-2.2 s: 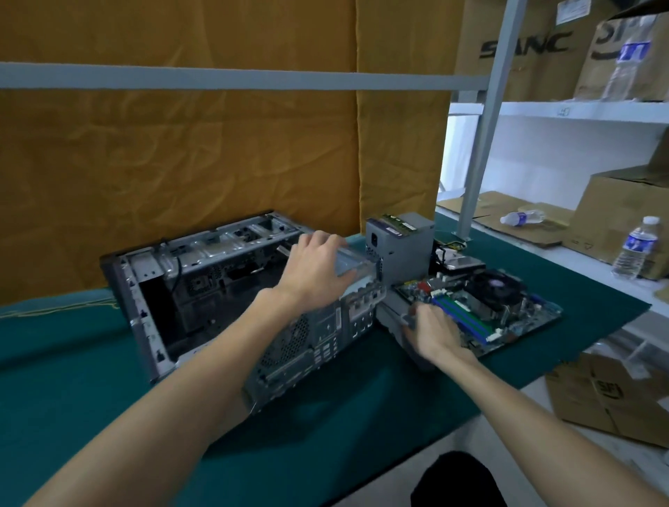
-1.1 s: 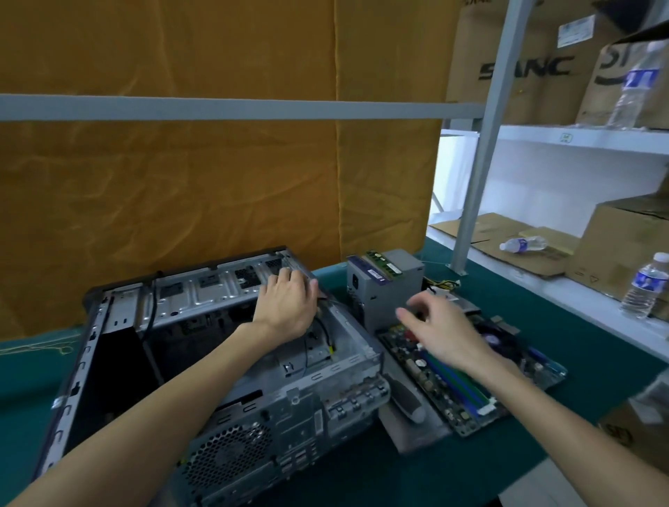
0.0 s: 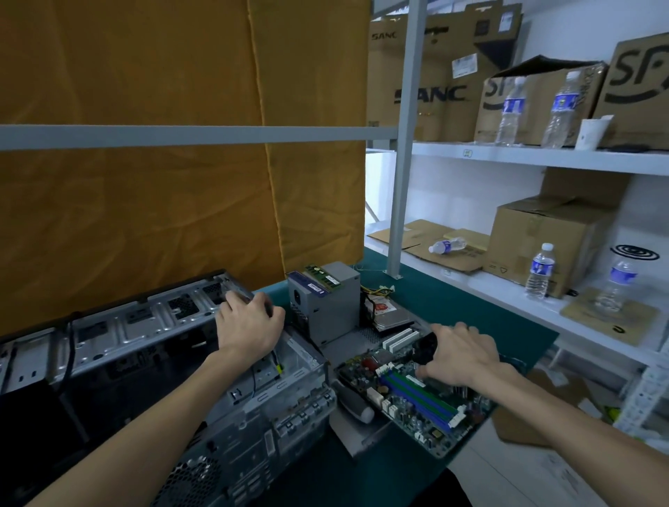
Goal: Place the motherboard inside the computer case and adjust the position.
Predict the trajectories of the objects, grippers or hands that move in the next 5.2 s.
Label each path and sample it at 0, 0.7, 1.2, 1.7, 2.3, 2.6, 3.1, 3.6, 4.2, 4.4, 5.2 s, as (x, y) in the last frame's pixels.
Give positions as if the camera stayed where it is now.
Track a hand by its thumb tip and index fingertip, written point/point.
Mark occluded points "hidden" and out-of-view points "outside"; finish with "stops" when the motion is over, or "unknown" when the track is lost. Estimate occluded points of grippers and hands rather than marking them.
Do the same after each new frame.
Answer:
green motherboard with CPU cooler: (423, 385) (448, 357) (415, 340) (259, 354) (211, 400) (170, 445) (139, 492) (185, 445) (129, 462) (148, 452) (146, 450)
black cable bundle with colored connectors: (274, 358) (274, 358) (274, 358) (274, 358) (274, 358) (274, 358) (274, 358) (274, 358) (274, 358) (274, 358) (257, 340)
left hand: (274, 304)/(265, 306) (263, 305)/(268, 302) (266, 299)/(266, 299) (130, 331)/(145, 325) (102, 376)/(110, 377) (95, 346)/(120, 345) (137, 431)/(165, 437) (220, 384)/(215, 393) (156, 404)/(180, 383) (148, 421)/(172, 392) (183, 397)/(177, 409)
right hand: (412, 370)/(431, 329) (436, 340)/(449, 274) (408, 315)/(442, 258) (244, 328)/(274, 257) (190, 376)/(225, 291) (150, 412)/(207, 311) (154, 424)/(208, 380) (239, 351)/(238, 344) (219, 427)/(257, 428) (221, 442)/(237, 427) (285, 337)/(285, 330)

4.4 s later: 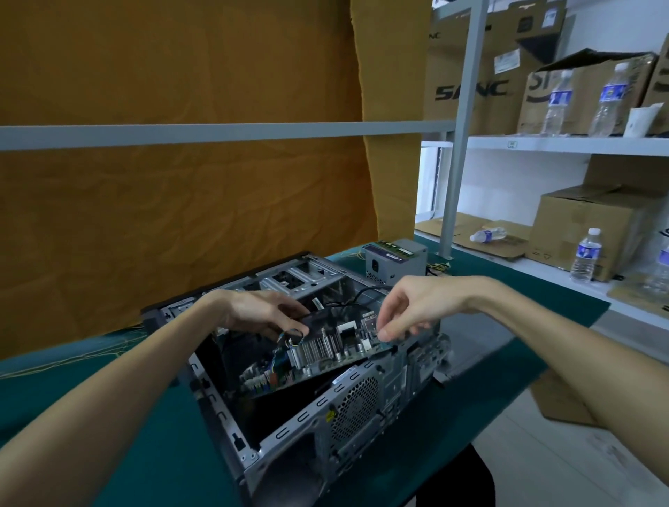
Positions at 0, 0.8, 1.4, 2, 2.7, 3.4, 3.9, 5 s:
green motherboard with CPU cooler: (308, 353) (307, 349) (297, 346) (305, 361) (297, 372) (295, 365) (268, 322) (268, 322)
open computer case: (301, 374) (301, 374) (301, 374) (301, 374) (301, 374) (301, 374) (296, 369) (241, 362)
black cable bundle with colored connectors: (361, 294) (362, 290) (360, 291) (360, 292) (360, 297) (367, 284) (280, 285) (280, 285)
left hand: (308, 331)/(310, 320) (325, 320)/(315, 332) (304, 316)/(309, 303) (308, 347)/(324, 332) (302, 368)/(292, 317) (299, 366)/(302, 327) (312, 305)/(320, 293) (231, 325)/(244, 297)
right hand: (377, 335)/(378, 333) (392, 282)/(391, 278) (381, 284)/(378, 276) (392, 289)/(376, 286) (354, 326)/(355, 333) (359, 304)/(350, 310) (387, 305)/(377, 275) (305, 284)/(302, 277)

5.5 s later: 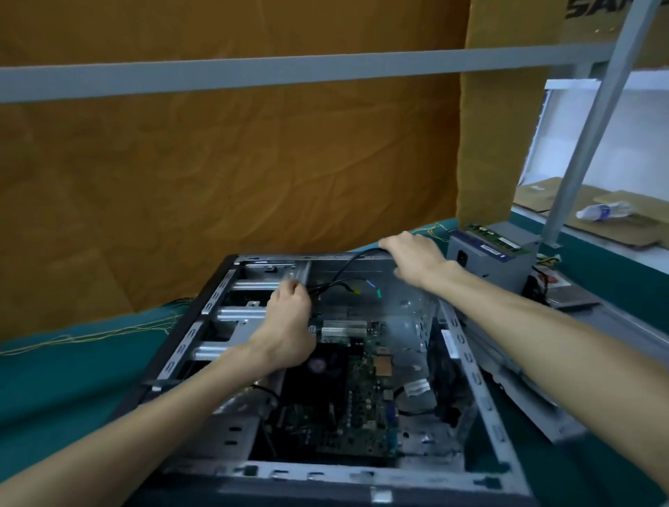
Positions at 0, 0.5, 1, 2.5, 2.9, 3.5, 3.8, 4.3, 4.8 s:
green motherboard with CPU cooler: (337, 389) (370, 395) (359, 394) (361, 385) (357, 385) (350, 354) stops
black fan cable with white label: (410, 392) (410, 392) (411, 396) (425, 348) (420, 331) (433, 332) (435, 348) (455, 364) (450, 380)
left hand: (297, 336)/(303, 304) (353, 379)/(336, 360) (343, 401)/(335, 354) (351, 389)/(351, 335) (346, 384)/(345, 336) (378, 342)/(391, 327) (382, 350)/(389, 350) (402, 377)/(399, 374) (407, 391)/(411, 386)
right hand: (409, 263)/(393, 255) (412, 355)/(420, 357) (415, 407)/(412, 391) (387, 339)/(385, 347) (401, 333)/(401, 342) (403, 356)/(388, 336) (414, 353)/(406, 347) (415, 309)/(407, 292) (405, 285)/(416, 259)

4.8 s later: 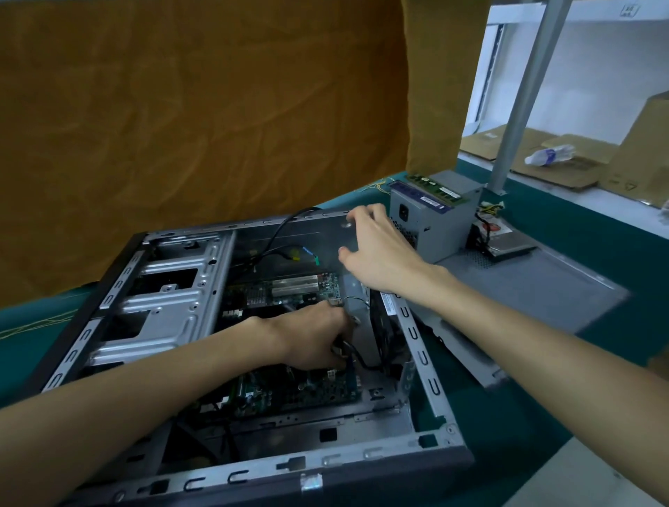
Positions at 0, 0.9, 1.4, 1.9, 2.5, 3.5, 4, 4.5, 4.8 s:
black fan cable with white label: (358, 353) (359, 358) (358, 363) (359, 368) (359, 369) (359, 371) (349, 353) (342, 353) (332, 343)
left hand: (345, 357)/(349, 350) (348, 357)/(339, 351) (342, 356)/(347, 354) (339, 357)/(338, 355) (333, 358)/(338, 356) (333, 360)/(342, 353) (338, 323)/(315, 325) (359, 304)/(353, 310) (350, 301)/(353, 291)
right hand: (338, 247)/(350, 217) (340, 249)/(350, 232) (341, 250)/(349, 229) (340, 249)/(349, 230) (340, 249)/(348, 231) (340, 250)/(347, 235) (339, 250)/(348, 235) (341, 249)/(348, 234) (347, 235)/(352, 219)

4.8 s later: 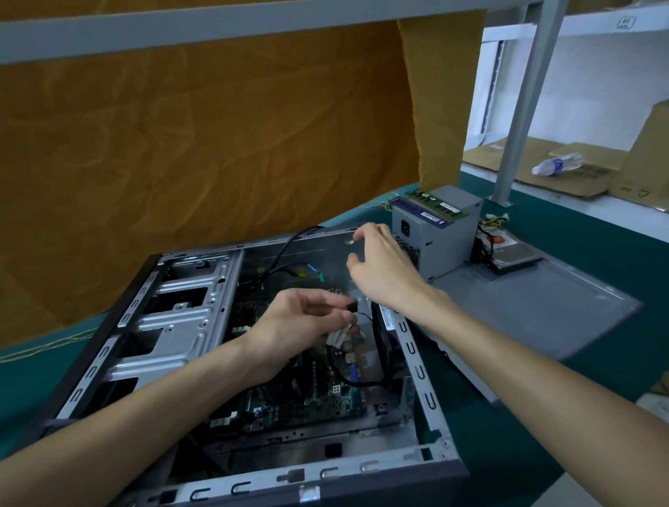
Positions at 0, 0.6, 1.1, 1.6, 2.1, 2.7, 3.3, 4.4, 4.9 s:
black fan cable with white label: (334, 358) (334, 365) (340, 388) (366, 390) stops
left hand: (350, 316)/(354, 306) (337, 334)/(339, 327) (339, 343)/(348, 341) (327, 369)/(338, 366) (339, 365)/(355, 339) (340, 362)/(357, 338) (342, 369)/(354, 345) (342, 376)/(349, 364) (345, 376)/(350, 364)

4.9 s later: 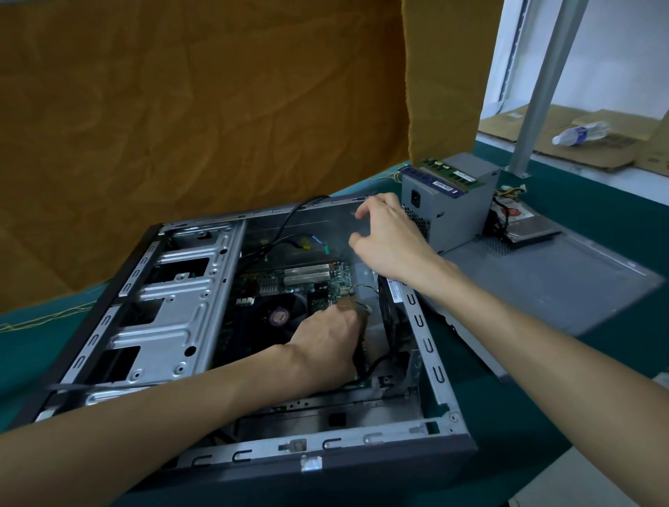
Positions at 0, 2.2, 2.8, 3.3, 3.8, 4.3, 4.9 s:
green motherboard with CPU cooler: (293, 314) (297, 348) (292, 351) (296, 345) (297, 345) (300, 343) (315, 346)
black fan cable with white label: (374, 364) (344, 360) (341, 361) (343, 362) (341, 362) (347, 346) (367, 341)
left hand: (350, 348)/(355, 337) (295, 349)/(288, 310) (294, 348)/(286, 309) (298, 346)/(292, 308) (297, 345)/(290, 307) (293, 355)/(291, 298) (330, 355)/(328, 296)
right hand: (350, 232)/(358, 213) (336, 357)/(339, 352) (362, 350)/(366, 356) (356, 348)/(368, 356) (348, 353)/(356, 361) (357, 314)/(356, 325) (353, 240)/(349, 234)

